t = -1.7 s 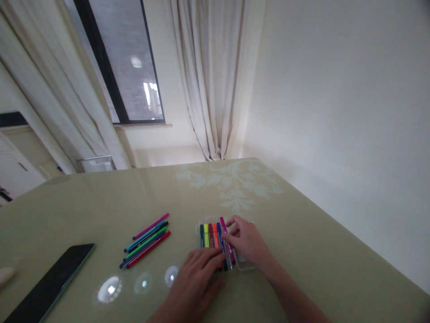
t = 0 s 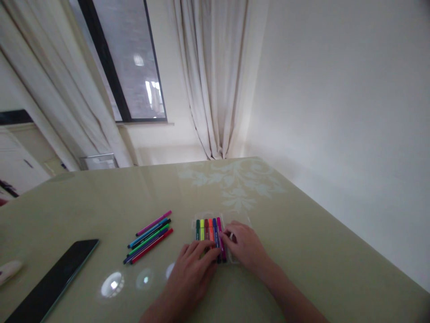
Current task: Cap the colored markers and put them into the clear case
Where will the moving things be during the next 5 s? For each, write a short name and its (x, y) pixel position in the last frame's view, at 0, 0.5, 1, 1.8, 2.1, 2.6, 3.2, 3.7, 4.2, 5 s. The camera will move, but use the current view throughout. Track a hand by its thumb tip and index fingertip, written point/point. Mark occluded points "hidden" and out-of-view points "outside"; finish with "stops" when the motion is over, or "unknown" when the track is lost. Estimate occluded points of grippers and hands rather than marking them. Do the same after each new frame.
red marker: (152, 246) (158, 245) (208, 256) (226, 242) (223, 242) stops
dark indigo marker: (144, 248) (144, 248) (144, 248) (144, 248) (144, 248) (144, 248) (165, 237) (208, 256) (210, 260) (227, 243)
left hand: (209, 259)/(220, 249) (171, 234)/(172, 235) (200, 235)/(199, 228) (214, 263)/(219, 245) (212, 264)/(227, 252) (194, 242)/(199, 235) (179, 228)/(180, 225) (200, 237)/(195, 232) (203, 238)/(200, 236) (212, 264)/(228, 252)
right hand: (223, 235)/(224, 240) (223, 239)/(219, 238) (207, 246)/(206, 246) (223, 233)/(224, 228) (222, 235)/(222, 234) (222, 235)/(224, 242) (217, 235)/(219, 242) (206, 257)/(205, 253) (207, 259)/(207, 249) (226, 237)/(224, 230)

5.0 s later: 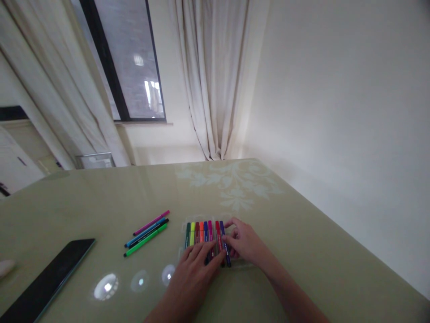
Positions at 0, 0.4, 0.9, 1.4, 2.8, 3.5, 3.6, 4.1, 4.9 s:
bright green marker: (146, 240) (146, 240) (146, 240) (145, 242) (208, 257) (228, 245) (229, 245) (228, 244) (218, 240)
black marker: (149, 233) (149, 233) (149, 233) (149, 233) (149, 233) (149, 233) (149, 233) (149, 233) (186, 237)
left hand: (209, 264)/(225, 252) (208, 264)/(225, 252) (209, 267)/(226, 255) (161, 233)/(162, 228) (202, 238)/(199, 237) (213, 268)/(228, 251) (211, 268)/(230, 253) (209, 261)/(222, 246) (191, 230)/(187, 231)
right hand: (224, 238)/(222, 230) (224, 238)/(226, 239) (224, 238)/(222, 239) (223, 234)/(222, 237) (206, 259)/(206, 246) (225, 239)/(224, 232) (226, 239)/(225, 232) (226, 237)/(226, 234) (211, 238)/(211, 236)

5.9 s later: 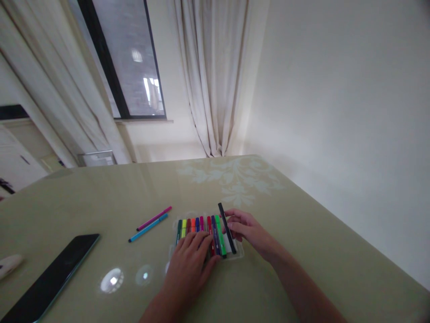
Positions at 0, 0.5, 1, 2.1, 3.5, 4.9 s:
light blue marker: (148, 228) (148, 228) (148, 228) (165, 223) (229, 234) (223, 217)
pink marker: (155, 218) (155, 218) (155, 218) (155, 218) (155, 218) (187, 215)
left hand: (216, 256)/(216, 238) (213, 254)/(215, 239) (216, 262)/(229, 246) (170, 217)/(171, 217) (221, 268)/(231, 246) (185, 221)/(186, 218)
right hand: (225, 224)/(221, 218) (222, 232)/(225, 226) (221, 228)/(225, 237) (217, 226)/(220, 235) (225, 230)/(225, 233) (204, 233)/(202, 221)

